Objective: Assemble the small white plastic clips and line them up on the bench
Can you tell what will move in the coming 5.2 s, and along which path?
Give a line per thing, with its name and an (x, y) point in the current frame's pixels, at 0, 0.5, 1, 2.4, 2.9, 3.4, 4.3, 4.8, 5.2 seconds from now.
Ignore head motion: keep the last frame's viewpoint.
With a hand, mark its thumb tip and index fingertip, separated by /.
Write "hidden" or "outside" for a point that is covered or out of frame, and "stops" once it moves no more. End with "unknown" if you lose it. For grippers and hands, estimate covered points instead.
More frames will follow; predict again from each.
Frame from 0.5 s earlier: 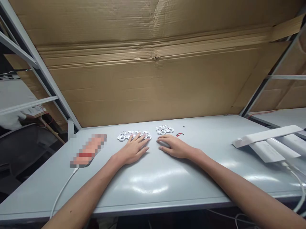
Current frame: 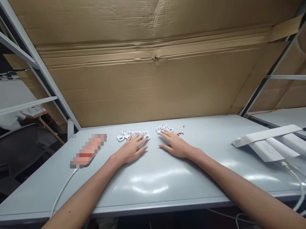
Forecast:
white plastic clip: (160, 130) (158, 135) (156, 144) (154, 149) (154, 150) (153, 150) (153, 146) (154, 137) (152, 134)
left hand: (147, 147)/(149, 139) (148, 148)/(149, 140) (148, 148)/(149, 140) (154, 154)/(154, 147) (153, 155)/(153, 147) (153, 155)/(153, 145) (152, 149)/(150, 138) (150, 147)/(150, 139) (150, 146)/(150, 139)
right hand: (159, 146)/(157, 135) (161, 142)/(156, 135) (158, 154)/(152, 144) (162, 140)/(156, 143) (170, 130)/(168, 128) (169, 126)/(167, 128) (159, 154)/(151, 150) (159, 142)/(153, 138) (159, 137)/(151, 134)

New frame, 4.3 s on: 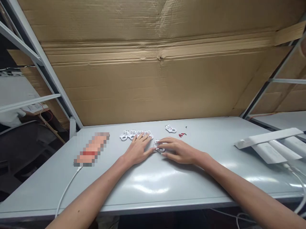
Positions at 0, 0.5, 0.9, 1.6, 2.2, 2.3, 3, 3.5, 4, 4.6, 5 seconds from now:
white plastic clip: (158, 146) (158, 136) stops
white plastic clip: (170, 128) (170, 128) (170, 128) (171, 131) (158, 148) stops
tiny red insert: hidden hidden hidden hidden hidden hidden hidden (159, 135) (166, 128) (172, 125) (175, 123)
left hand: (156, 148)/(153, 138) (154, 146)/(153, 138) (153, 146)/(153, 139) (152, 146)/(152, 138) (148, 144)/(151, 140) (150, 146)/(152, 141) (155, 153)/(154, 145) stops
right hand: (163, 154)/(155, 149) (163, 142)/(156, 137) (162, 137)/(154, 134) (172, 135)/(167, 131) (157, 154)/(151, 146) (157, 150)/(154, 147) (159, 147)/(157, 150) (161, 136)/(158, 139) (166, 132)/(163, 125) (167, 129)/(164, 128) (177, 124)/(173, 126)

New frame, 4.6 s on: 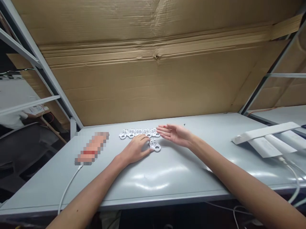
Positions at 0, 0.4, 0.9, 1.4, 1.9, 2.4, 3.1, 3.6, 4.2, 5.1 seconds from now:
white plastic clip: (139, 132) (139, 132) (139, 132) (139, 132) (139, 132) (139, 132) (139, 132) (139, 132) (146, 134) (145, 132)
white plastic clip: (155, 146) (155, 146) (154, 145) (155, 145) (168, 137) (163, 132) (160, 131) (162, 130) (168, 129) (167, 127)
tiny red insert: (169, 123) (172, 121) (178, 132) hidden hidden hidden hidden hidden hidden hidden
left hand: (153, 150)/(152, 143) (153, 149)/(151, 144) (152, 150)/(151, 143) (151, 149)/(148, 135) (150, 146)/(148, 137) (148, 144)/(145, 133) (144, 144)/(140, 134) (140, 144)/(136, 135) (146, 141)/(144, 135) (149, 144)/(147, 135)
right hand: (164, 127)/(161, 126) (174, 122)/(171, 125) (179, 131)/(177, 131) (157, 153)/(150, 144) (172, 142)/(164, 136) (163, 138)/(159, 133) (160, 142)/(156, 131) (151, 148)/(146, 137) (157, 143)/(152, 137) (159, 143)/(154, 136)

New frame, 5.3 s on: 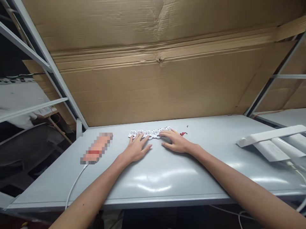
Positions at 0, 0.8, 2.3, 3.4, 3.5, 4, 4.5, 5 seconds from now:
left hand: (151, 145)/(149, 136) (150, 145)/(149, 138) (152, 145)/(149, 135) (154, 152)/(154, 144) (154, 152)/(155, 145) (140, 138)/(139, 132) (138, 136)/(137, 133) (140, 139)/(139, 132)
right hand: (162, 144)/(157, 137) (160, 145)/(156, 137) (158, 145)/(156, 134) (159, 151)/(157, 143) (159, 151)/(157, 142) (160, 152)/(159, 145) (168, 138)/(165, 134) (182, 133)/(180, 134)

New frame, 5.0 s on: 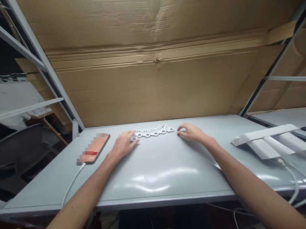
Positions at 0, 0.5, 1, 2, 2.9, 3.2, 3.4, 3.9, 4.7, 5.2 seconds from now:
white plastic clip: (133, 137) (149, 148) (148, 148) (148, 148) (150, 149) (150, 149) (150, 148) stops
tiny red insert: hidden hidden hidden (176, 130) (170, 125) (162, 131) (162, 131) (157, 138) (154, 144) (154, 145)
left hand: (138, 139)/(137, 133) (154, 155)/(154, 143) (150, 156)/(150, 142) (151, 155)/(150, 145) (153, 156)/(153, 144) (152, 156)/(154, 143) (152, 156)/(153, 143) (153, 154)/(152, 142) stops
right hand: (179, 133)/(178, 134) (178, 134)/(178, 136) (178, 135)/(179, 135) (178, 133)/(176, 134) (170, 126)/(168, 126) (164, 131)/(163, 131) (164, 131)/(163, 131) (159, 139)/(155, 140) (156, 146)/(155, 148) (157, 144)/(158, 149)

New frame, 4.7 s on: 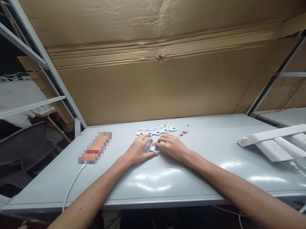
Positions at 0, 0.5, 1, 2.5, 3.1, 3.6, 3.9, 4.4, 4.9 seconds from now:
white plastic clip: (153, 146) (153, 147) (153, 147) (132, 131) stops
white plastic clip: (141, 131) (141, 131) (141, 131) (141, 131) (141, 131) (141, 131) (140, 134) (151, 142) (154, 145)
tiny red insert: hidden hidden hidden hidden (181, 131) (177, 125) (169, 130) (168, 129) (164, 136)
left hand: (157, 154)/(154, 143) (157, 154)/(155, 143) (156, 153)/(155, 142) (133, 135)/(132, 127) (142, 138)/(144, 131) (142, 137)/(143, 129) (141, 137)/(143, 131) (154, 146)/(155, 135) (156, 151)/(154, 142)
right hand: (159, 145)/(157, 147) (159, 143)/(160, 149) (163, 144)/(154, 146) (186, 130)/(183, 132) (182, 135)/(182, 138) (176, 127)/(175, 127) (168, 131)/(167, 130) (168, 129)/(166, 130) (166, 138)/(162, 139)

